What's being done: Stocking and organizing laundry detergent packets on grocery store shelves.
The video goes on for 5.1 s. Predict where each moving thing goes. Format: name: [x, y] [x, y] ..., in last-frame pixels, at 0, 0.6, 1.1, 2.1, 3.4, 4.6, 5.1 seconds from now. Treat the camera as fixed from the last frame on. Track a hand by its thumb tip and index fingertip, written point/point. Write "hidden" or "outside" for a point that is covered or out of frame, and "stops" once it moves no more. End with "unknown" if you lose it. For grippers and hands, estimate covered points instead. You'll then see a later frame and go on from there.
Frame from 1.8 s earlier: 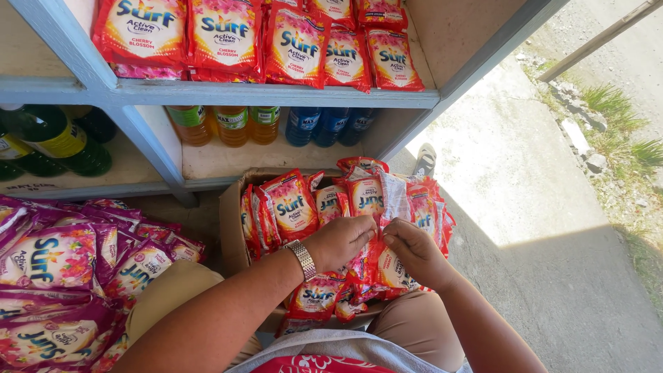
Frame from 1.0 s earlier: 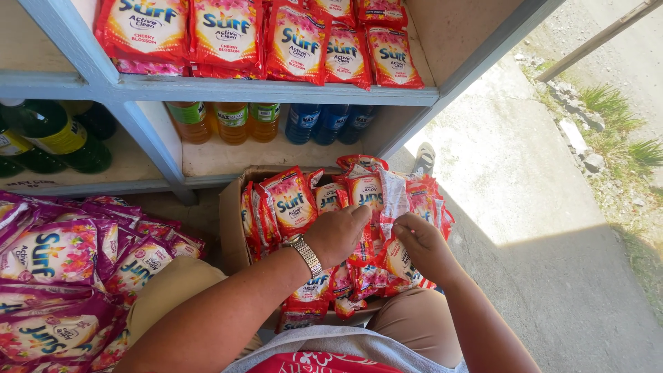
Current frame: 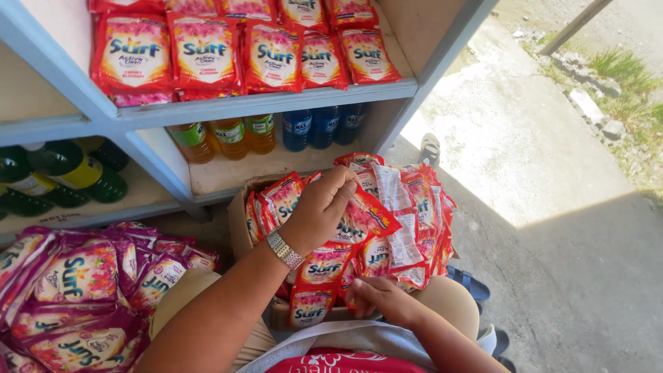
red Surf detergent sachet strip: [347, 236] [400, 201] [383, 202] [367, 209] [385, 204] [385, 228] [363, 201]
left hand: [356, 184]/[356, 185] [390, 253]/[398, 248] [367, 231]/[373, 235] [342, 199]/[344, 201] [361, 209]/[368, 200] [367, 236]/[369, 204] [352, 205]/[352, 197]
right hand: [358, 277]/[351, 296] [436, 160]/[403, 143] [438, 160]/[432, 147] [383, 213]/[365, 196] [406, 193]/[408, 169] [397, 214]/[398, 205] [368, 216]/[387, 182]

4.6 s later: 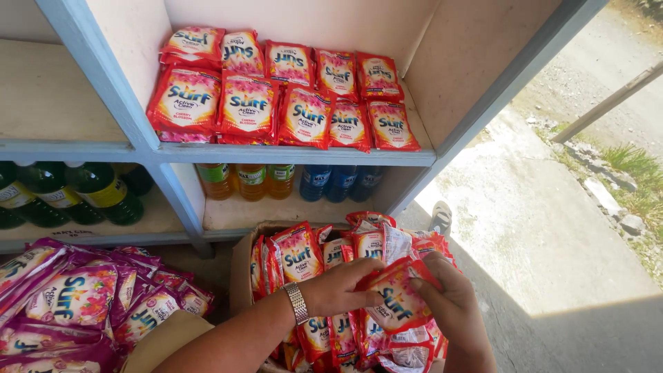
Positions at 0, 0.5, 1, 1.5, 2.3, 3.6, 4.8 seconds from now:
red Surf detergent sachet strip: [399, 296] [378, 266] [364, 271] [368, 272] [389, 146] [251, 50] [263, 61]
left hand: [380, 302]/[385, 270] [368, 268]/[368, 259] [353, 259]/[352, 245] [359, 276]/[361, 253] [367, 191]/[374, 157] [241, 69]/[248, 53] [284, 76]/[280, 58]
right hand: [412, 283]/[414, 275] [383, 281]/[403, 250] [378, 259]/[376, 246] [383, 257]/[372, 250] [388, 197]/[383, 164] [270, 80]/[264, 56] [302, 103]/[295, 87]

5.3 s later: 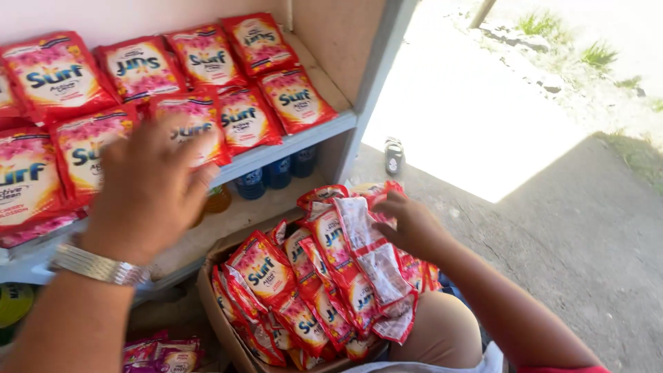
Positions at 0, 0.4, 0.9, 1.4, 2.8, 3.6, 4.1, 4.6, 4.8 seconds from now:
red Surf detergent sachet strip: [379, 267] [379, 267] [379, 267] [368, 269] [322, 255] [338, 264] [328, 271] [320, 270] [346, 269]
left hand: [214, 177]/[215, 135] [317, 258]/[320, 236] [303, 269]/[310, 258] [303, 271]/[309, 259] [244, 246]/[243, 222] [258, 253]/[255, 228] [284, 259]/[277, 230] [292, 257]/[285, 229] [334, 280]/[333, 238]
right hand: [372, 229]/[367, 213] [393, 279]/[412, 254] [390, 239]/[392, 244] [372, 255]/[365, 244] [394, 236]/[390, 210] [429, 242]/[430, 219] [361, 251]/[363, 219] [356, 237]/[349, 227] [371, 234]/[357, 224]

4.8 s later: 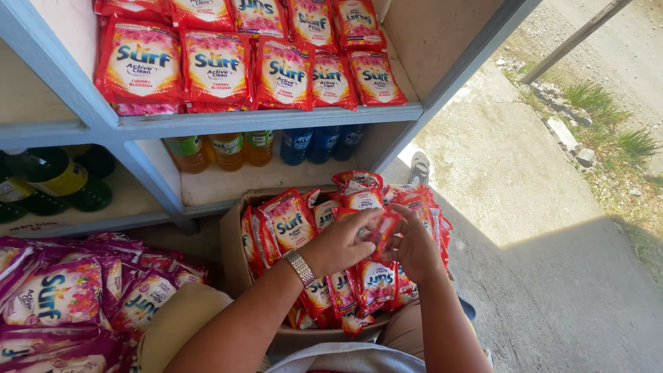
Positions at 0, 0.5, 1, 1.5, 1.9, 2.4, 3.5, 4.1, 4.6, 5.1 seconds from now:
red Surf detergent sachet strip: [379, 234] [368, 234] [367, 229] [370, 231] [351, 214] [344, 207] [343, 199] [346, 197] [333, 222] [335, 226]
left hand: [366, 240]/[375, 205] [351, 237]/[363, 220] [355, 256]/[367, 242] [342, 221]/[348, 192] [340, 214]/[348, 195] [330, 204]/[337, 196] [339, 217]/[333, 186] [337, 208]/[332, 185] [327, 201]/[332, 197] [321, 195]/[330, 202]
right hand: [405, 216]/[391, 206] [393, 235]/[405, 218] [379, 243]/[401, 215] [389, 225]/[395, 181] [376, 182]/[372, 157] [369, 186]/[354, 184] [346, 212]/[343, 183] [350, 222]/[347, 189] [348, 205]/[336, 198] [339, 231]/[335, 204]

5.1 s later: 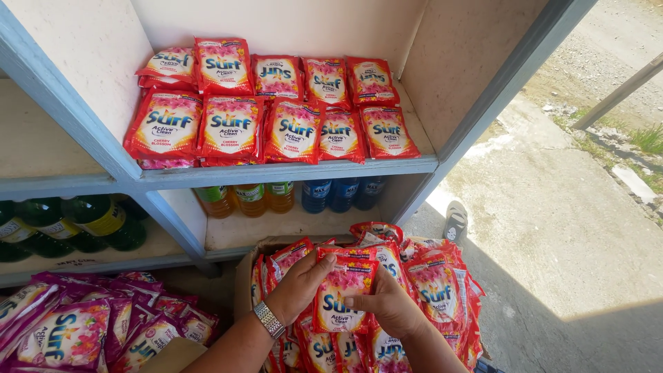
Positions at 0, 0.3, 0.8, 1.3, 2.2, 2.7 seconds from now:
red Surf detergent sachet strip: [344, 290] [333, 286] [342, 269] [341, 268] [351, 287] [354, 289]
left hand: [330, 257]/[341, 264] [314, 244]/[329, 257] [320, 246]/[330, 242] [326, 267]/[323, 239] [337, 317]/[343, 280] [337, 337]/[344, 291]
right hand: [346, 298]/[346, 266] [357, 278]/[344, 254] [356, 278]/[348, 262] [351, 278]/[350, 264] [363, 287]/[354, 276] [353, 323]/[350, 290]

